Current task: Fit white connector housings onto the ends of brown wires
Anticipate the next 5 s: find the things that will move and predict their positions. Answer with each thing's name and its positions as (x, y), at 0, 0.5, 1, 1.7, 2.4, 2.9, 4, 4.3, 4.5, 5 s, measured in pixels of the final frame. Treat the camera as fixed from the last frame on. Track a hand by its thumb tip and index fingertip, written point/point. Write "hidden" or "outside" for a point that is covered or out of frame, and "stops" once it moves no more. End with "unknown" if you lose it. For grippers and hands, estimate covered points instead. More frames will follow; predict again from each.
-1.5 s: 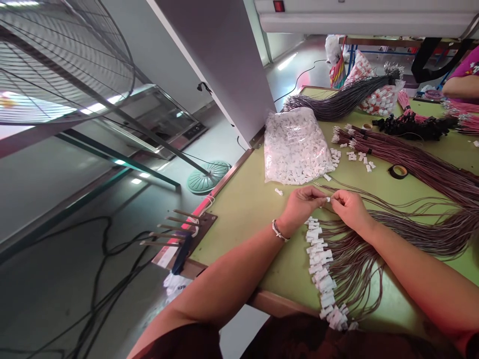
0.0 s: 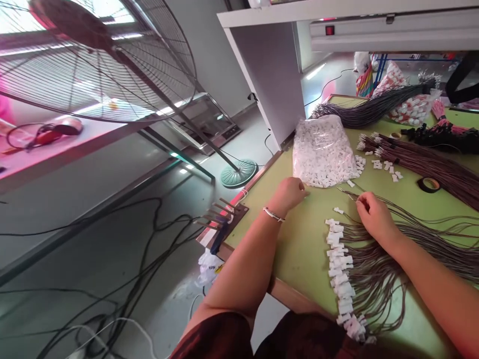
white connector housing: (311, 193) (337, 198) (344, 201) (344, 202) (348, 207) (348, 208) (334, 209) stops
brown wire: (356, 197) (355, 203) (356, 202) (356, 202) (356, 208) (356, 208) (343, 214) hidden hidden hidden
brown wire: hidden hidden hidden hidden hidden hidden (345, 203) (366, 190) stops
left hand: (308, 194)/(305, 195) (339, 196)/(340, 192) (348, 203)/(347, 198) (348, 198)/(343, 204) (350, 210)/(351, 210) (350, 210)/(350, 211) (332, 187)/(334, 187) (338, 186)/(345, 187) (351, 186)/(350, 190) (350, 193)/(349, 191)
right hand: (358, 203)/(357, 203) (359, 205)/(355, 208) (359, 204)/(358, 208) (360, 205)/(359, 209) (358, 210)/(355, 213) (357, 211)/(355, 215) (349, 205)/(349, 207) (367, 191)/(367, 193) (366, 194)/(366, 197) (366, 193)/(365, 198)

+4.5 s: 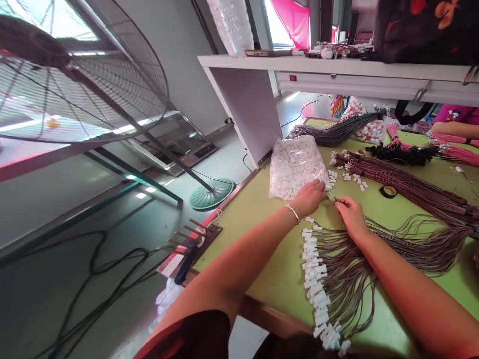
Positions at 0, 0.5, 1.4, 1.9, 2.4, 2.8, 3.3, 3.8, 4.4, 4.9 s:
white connector housing: (329, 194) (321, 202) (321, 206) (325, 211) (325, 212) (325, 217) (307, 218) (307, 218) hidden hidden
white connector housing: hidden hidden hidden hidden hidden hidden hidden (303, 196) (314, 204) (320, 208)
brown wire: (336, 200) (336, 201) (332, 204) (330, 210) (331, 212) (330, 214) (316, 223) hidden hidden hidden
left hand: (324, 196)/(324, 200) (324, 203)/(324, 201) (323, 206)/(324, 205) (326, 211)/(324, 211) (328, 212)/(324, 214) (326, 216)/(325, 217) (307, 196)/(307, 198) (306, 200)/(308, 199) (319, 205)/(316, 206) (326, 212)/(320, 210)
right hand: (336, 202)/(336, 205) (336, 201)/(336, 206) (334, 206)/(336, 212) (330, 211)/(331, 216) (331, 216)/(331, 219) (330, 217)/(332, 222) (327, 209)/(326, 211) (330, 211)/(331, 214) stops

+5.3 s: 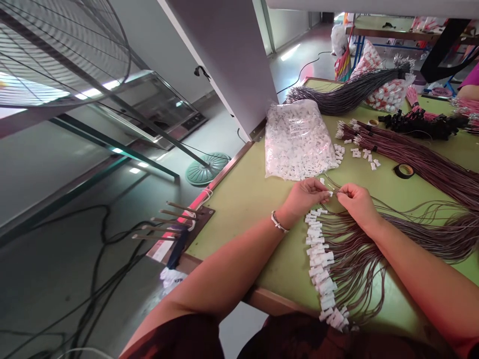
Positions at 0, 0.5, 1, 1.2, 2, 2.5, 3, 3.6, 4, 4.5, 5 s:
white connector housing: (330, 193) (337, 197) (331, 200) (319, 208) (319, 208) (319, 208) hidden hidden hidden hidden hidden
white connector housing: (322, 181) (322, 181) (322, 181) (322, 181) (328, 192) (329, 194) (334, 196) (333, 199) (323, 216) (312, 207) (312, 207)
brown wire: (337, 192) (339, 195) (336, 203) hidden hidden hidden hidden hidden hidden hidden hidden
brown wire: hidden hidden (339, 186) (342, 181) (337, 194) (339, 195) (339, 195) (338, 198) (332, 218) hidden hidden
left hand: (333, 195)/(326, 193) (336, 198)/(329, 198) (331, 204)/(325, 203) (327, 201)/(323, 203) (329, 192)/(330, 190) (330, 193)/(328, 191) (337, 196)/(333, 196) (336, 196)/(333, 197) (320, 209)/(320, 212) (300, 178)/(304, 181) (296, 171)/(304, 173)
right hand: (338, 195)/(341, 200) (339, 198)/(342, 201) (341, 191)/(341, 196) (344, 184)/(342, 186) (341, 197)/(340, 203) (343, 197)/(342, 203) (340, 199)/(339, 203) (337, 200)/(339, 205) (338, 187)/(339, 185) (338, 185)/(338, 189) (336, 192)/(338, 196)

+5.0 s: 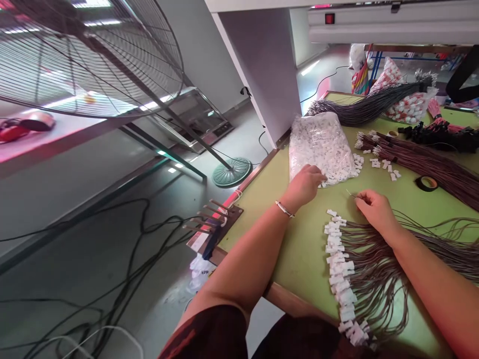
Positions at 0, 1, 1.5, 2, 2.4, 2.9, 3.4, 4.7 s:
brown wire bundle with white connectors: (386, 250) (386, 250) (386, 250) (386, 250) (386, 250) (386, 250) (386, 250) (411, 269)
white connector housing: (323, 183) (317, 199) (323, 197) (341, 197) (344, 201) (348, 202) (348, 199) hidden
left hand: (319, 178)/(326, 180) (315, 179)/(324, 181) (323, 202)/(325, 200) (341, 193)/(341, 194) (346, 197)/(343, 199) (351, 198)/(346, 198) (350, 203)/(349, 199) (395, 245)/(366, 232)
right hand: (356, 200)/(358, 205) (356, 201)/(357, 204) (356, 202)/(356, 205) (358, 202)/(360, 210) (359, 203)/(360, 210) (353, 204)/(355, 211) (358, 203)/(356, 208) (436, 302)/(446, 316)

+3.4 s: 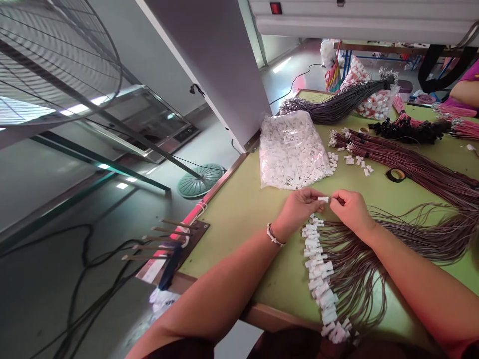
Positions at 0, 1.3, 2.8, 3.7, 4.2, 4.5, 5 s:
brown wire bundle with white connectors: (363, 253) (390, 269) (394, 237) (428, 276) (449, 297) (438, 301) (474, 340)
black tape roll: (395, 175) (395, 175) (389, 177) (366, 245) (366, 218) (362, 222) (360, 238)
left hand: (326, 202)/(325, 199) (369, 239)/(344, 229) (343, 230)/(346, 227) (353, 238)/(352, 235) (358, 242)/(355, 240) (357, 241)/(362, 233) (356, 252)/(361, 240)
right hand: (333, 201)/(332, 207) (407, 290)/(416, 301) (397, 193)/(391, 192) (378, 268)/(377, 268) (366, 205)/(370, 217) (397, 224)/(389, 227) (364, 269)/(363, 272)

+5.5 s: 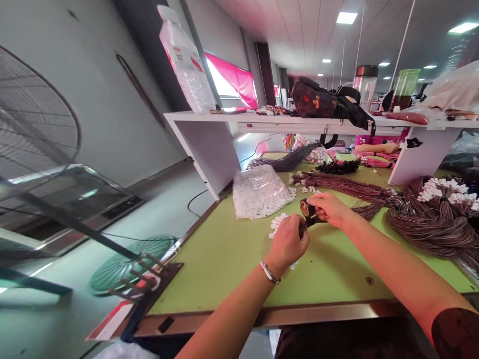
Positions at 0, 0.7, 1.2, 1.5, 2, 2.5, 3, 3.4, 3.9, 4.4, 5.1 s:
brown wire bundle with white connectors: (329, 215) (333, 221) (336, 217) (336, 224) (323, 230) (417, 171) (417, 186) (417, 199) stops
black tape roll: (308, 209) (308, 235) (312, 228) (306, 239) (327, 216) (340, 203) stops
brown wire bundle with metal terminals: hidden hidden hidden (334, 184) (334, 184) (334, 184) (334, 184) (330, 181) (329, 169) (317, 207) (314, 217)
left hand: (300, 230)/(304, 226) (302, 232)/(306, 232) (301, 225)/(308, 224) (297, 227)/(307, 221) (294, 232)/(308, 228) (313, 226)/(325, 217) (308, 232)/(311, 229) (305, 231)/(309, 233) (304, 229)/(308, 232) (294, 214)/(296, 219) (304, 228)/(302, 231)
right hand: (302, 201)/(307, 209) (302, 240)/(304, 238) (306, 235)/(308, 237) (286, 255)/(297, 269) (326, 201)/(325, 193) (424, 187)/(423, 175) unknown

